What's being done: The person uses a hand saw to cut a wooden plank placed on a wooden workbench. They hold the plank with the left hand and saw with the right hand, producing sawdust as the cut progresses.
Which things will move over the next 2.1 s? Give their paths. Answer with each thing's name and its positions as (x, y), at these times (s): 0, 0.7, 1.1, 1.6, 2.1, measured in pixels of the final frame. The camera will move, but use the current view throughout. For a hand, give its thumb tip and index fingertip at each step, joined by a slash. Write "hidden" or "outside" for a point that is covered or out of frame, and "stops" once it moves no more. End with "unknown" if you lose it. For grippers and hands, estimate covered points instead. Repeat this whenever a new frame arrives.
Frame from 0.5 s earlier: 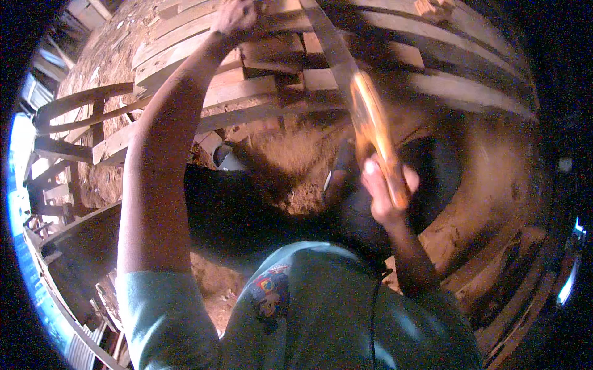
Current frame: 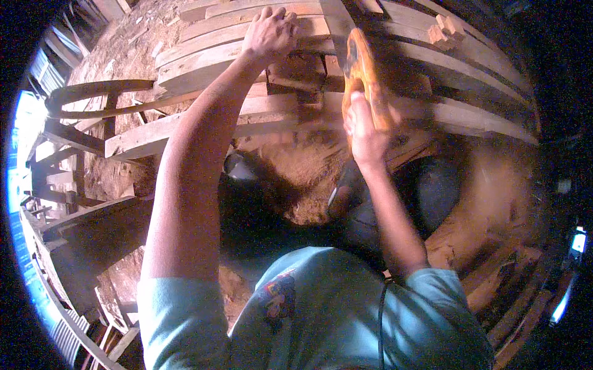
hand saw with orange handle: (355, 48) (374, 91) (377, 102) (363, 75) (350, 59)
right hand: (351, 114)/(353, 107) (380, 155)/(380, 163) (383, 164)/(382, 170) (375, 131)/(375, 137) (363, 125)/(367, 134)

